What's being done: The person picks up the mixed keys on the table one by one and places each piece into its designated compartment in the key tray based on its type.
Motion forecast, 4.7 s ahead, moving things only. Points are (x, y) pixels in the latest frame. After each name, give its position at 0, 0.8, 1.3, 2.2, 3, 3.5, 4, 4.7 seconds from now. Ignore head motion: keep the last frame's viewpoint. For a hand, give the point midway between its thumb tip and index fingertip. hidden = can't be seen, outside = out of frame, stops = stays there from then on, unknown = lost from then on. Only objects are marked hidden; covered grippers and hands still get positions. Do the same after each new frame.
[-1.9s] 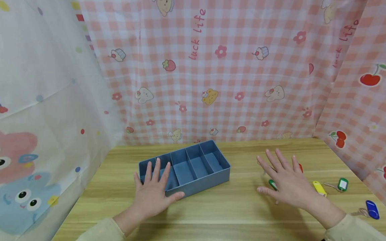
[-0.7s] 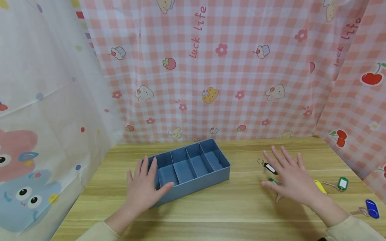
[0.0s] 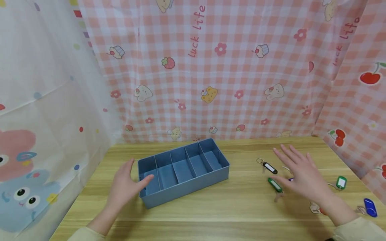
blue five-compartment tray: (183, 171) (183, 171) (183, 172) (190, 174) (204, 177) (210, 178) (215, 179) (218, 179)
left hand: (145, 164) (142, 170) (142, 171) (148, 172) (160, 171) (166, 170) (170, 169) (173, 169)
right hand: (267, 161) (282, 157) (292, 155) (315, 158) (336, 164) (349, 173) (351, 180) (357, 196)

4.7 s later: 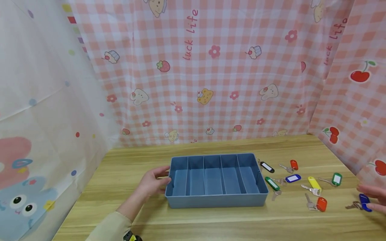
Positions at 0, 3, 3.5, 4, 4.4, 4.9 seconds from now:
key with solid blue tag: (361, 204) hidden (356, 199) (331, 186) (311, 176) (286, 171)

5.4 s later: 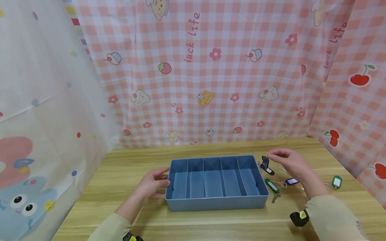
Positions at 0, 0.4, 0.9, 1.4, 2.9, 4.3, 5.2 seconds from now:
key with solid blue tag: (265, 163) (250, 158) (227, 157) (212, 158) (181, 163) (179, 179) (179, 179)
right hand: (263, 154) (248, 149) (226, 147) (210, 149) (180, 153) (178, 154) (189, 153)

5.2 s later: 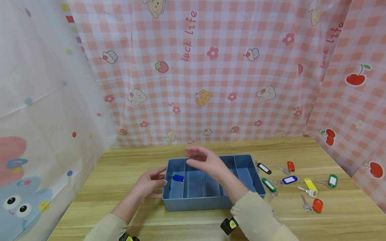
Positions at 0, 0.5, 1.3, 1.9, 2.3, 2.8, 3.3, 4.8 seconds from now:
right hand: (186, 153) (197, 155) (223, 155) (244, 157) (259, 157) (270, 160) (277, 165) (274, 175)

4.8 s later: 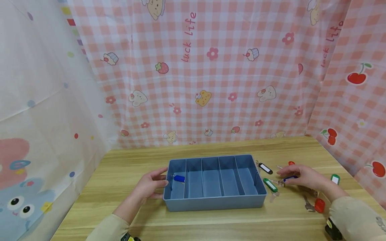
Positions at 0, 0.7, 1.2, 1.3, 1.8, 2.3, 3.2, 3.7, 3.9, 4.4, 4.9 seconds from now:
key with blue white-label tag: (288, 179) (287, 180) (283, 183) (283, 183) (283, 183) (287, 181) (287, 174) (284, 173) (280, 171) (271, 165) (259, 163)
right hand: (275, 175) (276, 177) (276, 179) (276, 179) (277, 178) (278, 174) (280, 168) (278, 162) (276, 161) (268, 154) (256, 151)

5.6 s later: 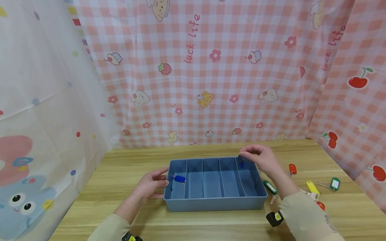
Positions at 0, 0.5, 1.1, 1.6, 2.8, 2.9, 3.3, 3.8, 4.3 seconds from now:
key with blue white-label tag: (241, 161) (227, 162) (208, 166) (195, 169) (179, 175) (179, 175) (179, 177) (179, 188) (179, 188)
right hand: (237, 151) (223, 151) (205, 156) (192, 160) (177, 165) stops

